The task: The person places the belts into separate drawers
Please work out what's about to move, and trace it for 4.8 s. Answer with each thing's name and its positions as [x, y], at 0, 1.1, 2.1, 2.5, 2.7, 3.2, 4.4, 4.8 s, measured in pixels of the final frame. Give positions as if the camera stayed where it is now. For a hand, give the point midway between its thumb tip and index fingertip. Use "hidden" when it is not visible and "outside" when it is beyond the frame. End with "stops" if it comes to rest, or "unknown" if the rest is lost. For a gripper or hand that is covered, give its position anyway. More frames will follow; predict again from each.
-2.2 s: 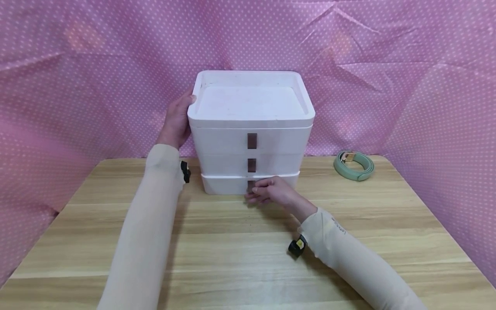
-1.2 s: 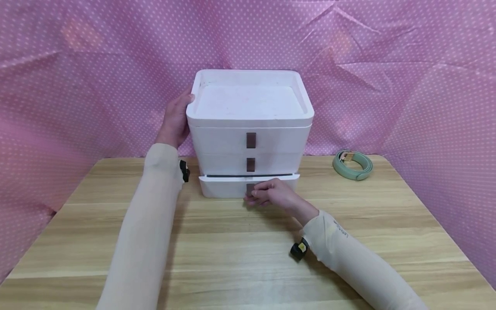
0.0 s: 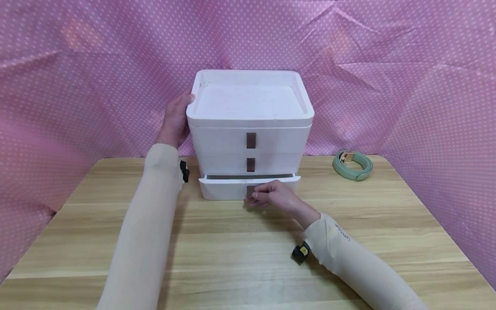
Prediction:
white drawer with brown tab: [250, 191] [250, 193] [250, 196] [249, 197] [250, 198] [250, 199] [250, 204] [250, 204]
right hand: [247, 196] [246, 198] [247, 201] [247, 202] [248, 202] [247, 205] [248, 210] [247, 212]

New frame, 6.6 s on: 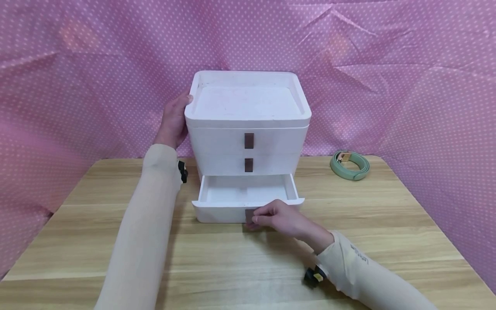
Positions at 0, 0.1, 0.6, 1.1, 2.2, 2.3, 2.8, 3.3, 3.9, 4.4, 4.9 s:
white drawer with brown tab: [249, 213] [249, 214] [249, 217] [249, 218] [247, 223] stops
right hand: [246, 222] [247, 222] [247, 225] [247, 228] [247, 233] [246, 234] [246, 236] [250, 240] [277, 246] [333, 183] [341, 174]

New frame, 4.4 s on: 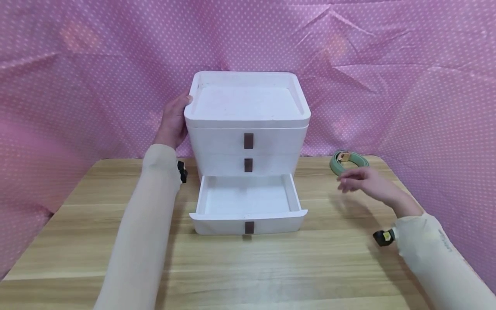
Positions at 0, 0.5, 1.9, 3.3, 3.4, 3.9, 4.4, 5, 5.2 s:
coiled green belt: [350, 163] [348, 164] [348, 168] [329, 173] [322, 175] [294, 191] [278, 192] [265, 196] [265, 192]
right hand: [335, 182] [342, 173] [345, 172] [323, 185] [315, 188] [292, 204] [276, 203] [261, 205] [260, 201]

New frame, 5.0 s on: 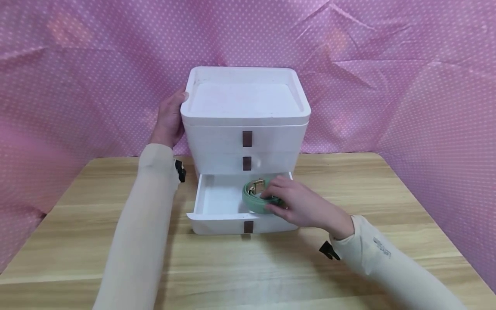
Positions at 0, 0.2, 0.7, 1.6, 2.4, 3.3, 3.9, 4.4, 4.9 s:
right hand: [260, 204] [259, 200] [257, 202] [254, 205] [252, 205] [255, 198] [255, 236] [253, 240] [244, 242]

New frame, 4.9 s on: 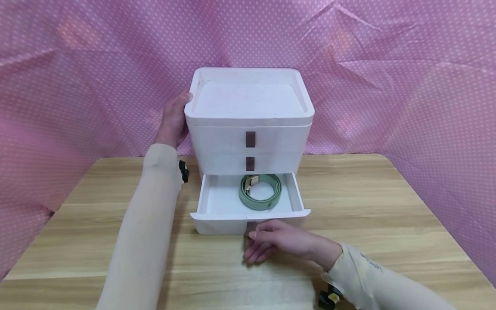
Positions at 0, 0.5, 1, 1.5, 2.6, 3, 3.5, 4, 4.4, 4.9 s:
right hand: [245, 241] [248, 241] [247, 236] [248, 236] [247, 232] [246, 231] stops

